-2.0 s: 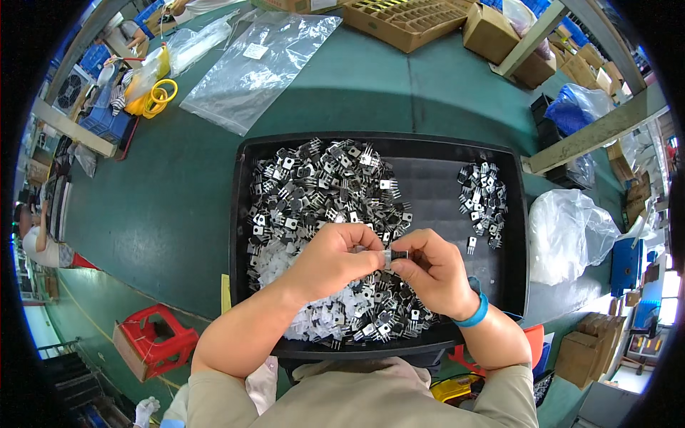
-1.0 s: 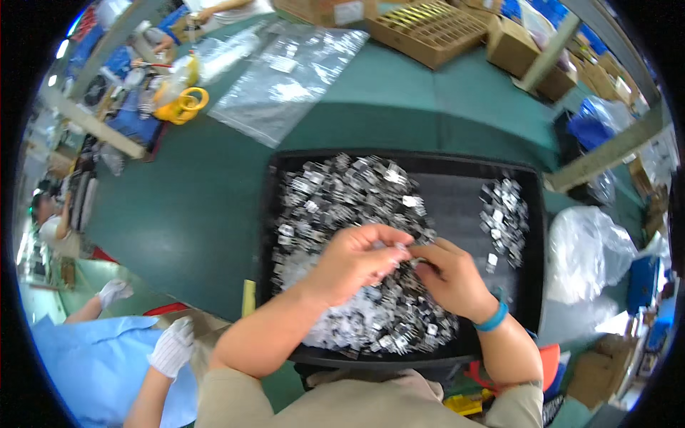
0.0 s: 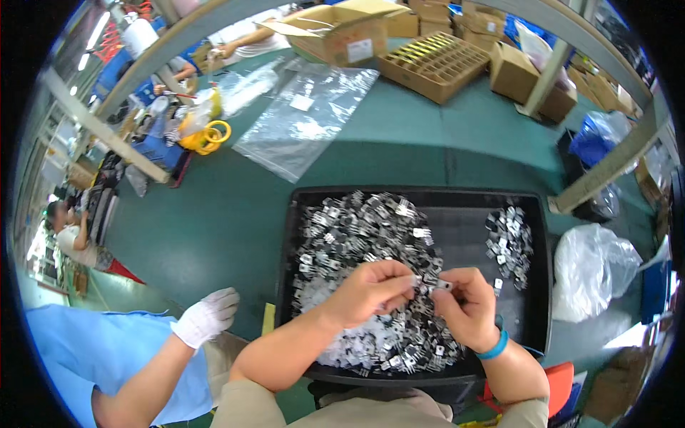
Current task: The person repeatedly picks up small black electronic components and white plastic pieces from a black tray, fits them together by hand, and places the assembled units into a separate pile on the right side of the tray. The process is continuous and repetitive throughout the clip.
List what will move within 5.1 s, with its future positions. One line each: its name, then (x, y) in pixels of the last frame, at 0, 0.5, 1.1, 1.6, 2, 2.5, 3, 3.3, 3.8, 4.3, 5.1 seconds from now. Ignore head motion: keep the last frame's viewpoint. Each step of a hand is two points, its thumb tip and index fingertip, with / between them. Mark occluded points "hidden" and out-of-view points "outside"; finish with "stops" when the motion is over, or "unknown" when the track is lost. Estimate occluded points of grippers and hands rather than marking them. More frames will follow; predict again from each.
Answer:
black electronic component: hidden hidden hidden hidden hidden hidden (445, 278) (438, 290) (441, 279) (444, 284) (438, 289)
small white plastic piece: hidden hidden hidden hidden hidden (414, 272) (428, 282) (426, 292) (426, 277) (419, 274) (419, 277)
left hand: (409, 281)/(414, 284) (411, 287)/(413, 292) (419, 292)/(419, 293) (418, 288)/(417, 290) (410, 284)/(420, 276) (411, 274)/(419, 267) (423, 285)/(425, 284) (427, 294)/(426, 294) (421, 278)/(429, 278) (414, 274)/(424, 268) (413, 276)/(418, 265)
right hand: (438, 296)/(444, 280) (429, 301)/(436, 287) (436, 300)/(439, 290) (444, 276)/(440, 269) (440, 280)/(441, 271) (431, 299)/(437, 287) (446, 282)/(446, 273) (441, 292)/(442, 280) (441, 286)/(449, 280) (441, 293)/(443, 282) (434, 296)/(438, 286)

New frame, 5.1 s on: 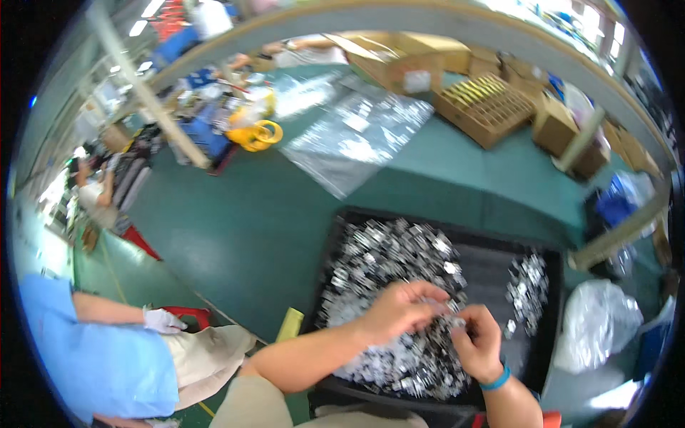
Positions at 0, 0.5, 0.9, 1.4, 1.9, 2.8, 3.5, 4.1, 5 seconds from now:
small white plastic piece: (444, 308) (441, 315) (441, 317) (443, 319) (441, 317) (436, 327) (436, 326) hidden hidden
left hand: (439, 307)/(445, 297) (436, 314)/(443, 301) (438, 315)/(445, 302) (438, 315)/(445, 304) (440, 317)/(446, 308) (432, 327)/(431, 327) (432, 324)/(431, 328) (430, 314)/(440, 309) (434, 312)/(441, 306)
right hand: (454, 328)/(459, 319) (452, 328)/(455, 318) (453, 328)/(455, 318) (453, 327)/(456, 316) (450, 327)/(452, 317) (446, 334)/(446, 323) (445, 332)/(444, 319) (457, 316)/(462, 317) (462, 324)/(463, 313)

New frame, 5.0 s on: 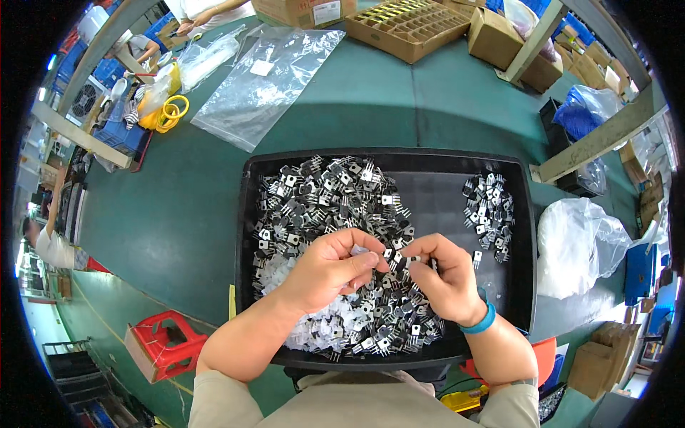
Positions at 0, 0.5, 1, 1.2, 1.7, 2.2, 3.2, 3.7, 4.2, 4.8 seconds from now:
black electronic component: (412, 260) (399, 274) (410, 274) (407, 271) (399, 269) (396, 275) hidden hidden hidden hidden
small white plastic piece: (374, 255) (379, 255) (384, 257) (385, 261) (386, 267) (382, 279) hidden hidden hidden hidden
left hand: (373, 259)/(380, 249) (377, 254)/(391, 248) (382, 257)/(386, 264) (379, 261)/(384, 267) (380, 267)/(386, 272) (379, 278)/(379, 280) (350, 255)/(352, 244) (366, 262)/(371, 246) (376, 259)/(379, 260) (377, 259)/(382, 264)
right hand: (411, 268)/(410, 253) (405, 284)/(393, 264) (410, 282)/(410, 267) (407, 279)/(413, 265) (401, 279)/(405, 266) (395, 282)/(397, 268) (388, 280)/(393, 269) (413, 265)/(407, 254) (412, 276)/(407, 268) (407, 276)/(407, 264)

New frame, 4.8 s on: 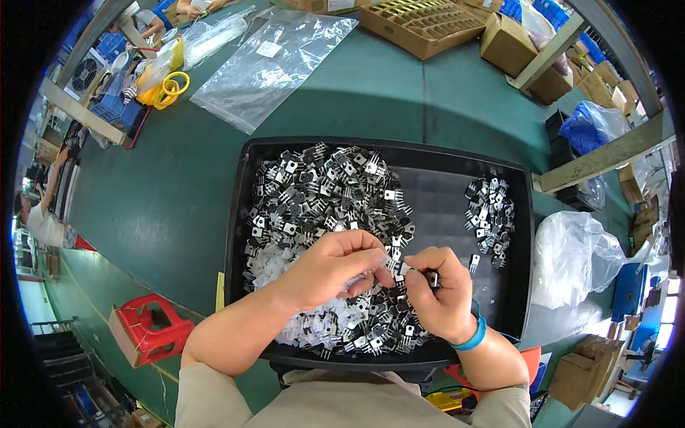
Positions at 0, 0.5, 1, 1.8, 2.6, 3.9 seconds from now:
small white plastic piece: hidden hidden hidden (377, 252) (386, 261) (390, 267)
left hand: (380, 255)/(385, 261) (384, 269)/(386, 273) (378, 267)/(379, 274) (379, 257)/(391, 252) (387, 264)/(385, 268) (387, 271)/(392, 272)
right hand: (409, 276)/(411, 263) (407, 275)/(406, 265) (404, 275)/(402, 263) (404, 275)/(410, 265) (417, 284)/(398, 257) (415, 275)/(419, 267)

